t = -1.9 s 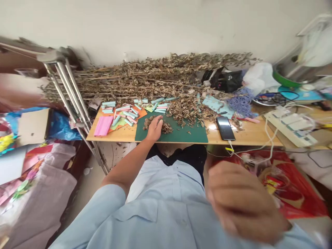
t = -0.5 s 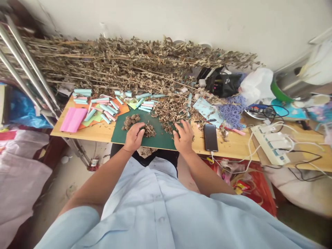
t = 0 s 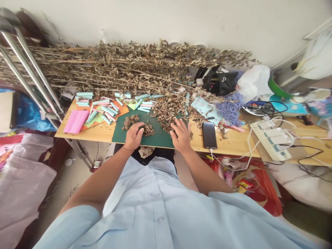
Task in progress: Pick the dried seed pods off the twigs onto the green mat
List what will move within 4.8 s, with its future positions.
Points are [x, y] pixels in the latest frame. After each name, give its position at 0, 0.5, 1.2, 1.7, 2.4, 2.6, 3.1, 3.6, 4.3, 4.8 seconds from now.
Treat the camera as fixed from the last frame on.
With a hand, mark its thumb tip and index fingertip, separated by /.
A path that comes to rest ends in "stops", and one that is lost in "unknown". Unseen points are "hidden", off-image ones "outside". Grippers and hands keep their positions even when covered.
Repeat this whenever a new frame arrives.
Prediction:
right hand: [173, 131]/[172, 125] [176, 128]/[175, 124] [183, 120]/[183, 115] [187, 114]/[189, 107] [190, 114]/[188, 113] [179, 119]/[179, 116] [190, 115]/[190, 112] [184, 121]/[180, 115] [199, 124]/[197, 120] [196, 118]/[195, 114]

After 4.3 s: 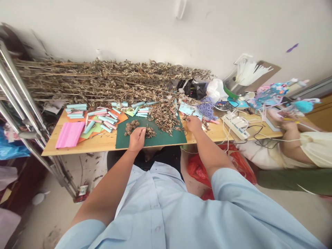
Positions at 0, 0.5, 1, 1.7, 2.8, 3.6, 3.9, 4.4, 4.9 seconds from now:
right hand: [189, 122]/[186, 119] [186, 117]/[185, 115] [184, 118]/[182, 116] [184, 123]/[182, 118] [183, 128]/[183, 122] [181, 120]/[179, 116] [185, 126]/[182, 123] [181, 121]/[178, 119] [178, 128]/[175, 127]

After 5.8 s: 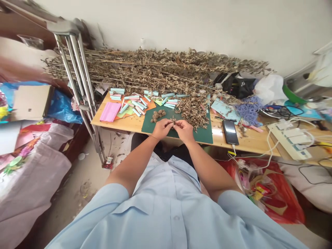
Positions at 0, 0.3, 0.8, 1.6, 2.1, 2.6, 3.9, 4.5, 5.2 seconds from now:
small dried twig with pods: [174, 122] [174, 122] [175, 122] [173, 121] [175, 121] [173, 121] [171, 122] [170, 121] [175, 130]
left hand: [173, 123]/[174, 124] [173, 124]/[172, 128] [172, 124]/[171, 128] [172, 123]/[174, 125] [172, 123]/[173, 125] [172, 121]/[172, 124] [166, 118]/[167, 123] [170, 119]/[170, 123] [171, 121]/[170, 125]
right hand: [173, 124]/[175, 124] [175, 124]/[177, 118] [179, 121]/[180, 115] [175, 122]/[176, 117] [178, 120]/[180, 115] [174, 123]/[174, 118] [175, 125]/[174, 121] [171, 122]/[172, 119] [175, 133]/[175, 130]

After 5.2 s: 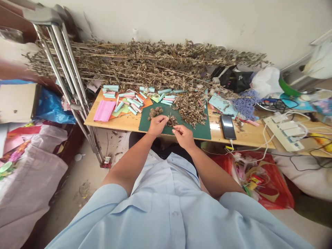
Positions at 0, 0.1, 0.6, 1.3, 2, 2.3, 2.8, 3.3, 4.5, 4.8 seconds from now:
small dried twig with pods: [173, 127] [174, 128] [187, 128] hidden hidden hidden hidden hidden hidden hidden
small dried twig with pods: hidden hidden hidden hidden [195, 116] [194, 119] [171, 121] stops
left hand: [169, 119]/[168, 123] [170, 120]/[169, 124] [176, 139]/[174, 140] [175, 129]/[172, 132] [171, 121]/[170, 125] [172, 122]/[172, 124] [171, 124]/[171, 120] [169, 124]/[171, 120] [169, 124]/[170, 122] [168, 124]/[169, 122]
right hand: [174, 131]/[173, 128] [175, 131]/[174, 129] [187, 130]/[186, 128] [189, 120]/[188, 119] [196, 113]/[195, 115] [194, 113]/[192, 114] [173, 120]/[172, 121] [173, 121]/[172, 124] [171, 124]/[173, 119] [172, 123]/[174, 119]

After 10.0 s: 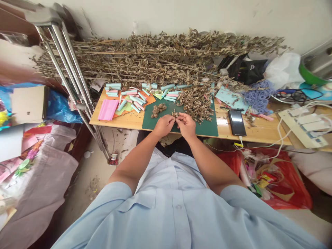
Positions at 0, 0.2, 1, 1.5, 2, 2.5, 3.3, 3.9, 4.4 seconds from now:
small dried twig with pods: [176, 118] [176, 118] [176, 119] [179, 119] [176, 118] [188, 118] [206, 116] hidden hidden
small dried twig with pods: hidden hidden hidden hidden hidden hidden hidden [203, 118] [186, 117]
left hand: [174, 120]/[175, 123] [174, 120]/[175, 123] [173, 120]/[174, 123] [174, 131]/[174, 134] [172, 118]/[175, 118] stops
right hand: [176, 119]/[179, 114] [176, 120]/[179, 114] [180, 118]/[177, 117] [181, 118]/[179, 117] [179, 118]/[178, 118] [189, 120]/[187, 118] [207, 116]/[206, 115] [206, 111]/[205, 114] [188, 115]/[187, 115]

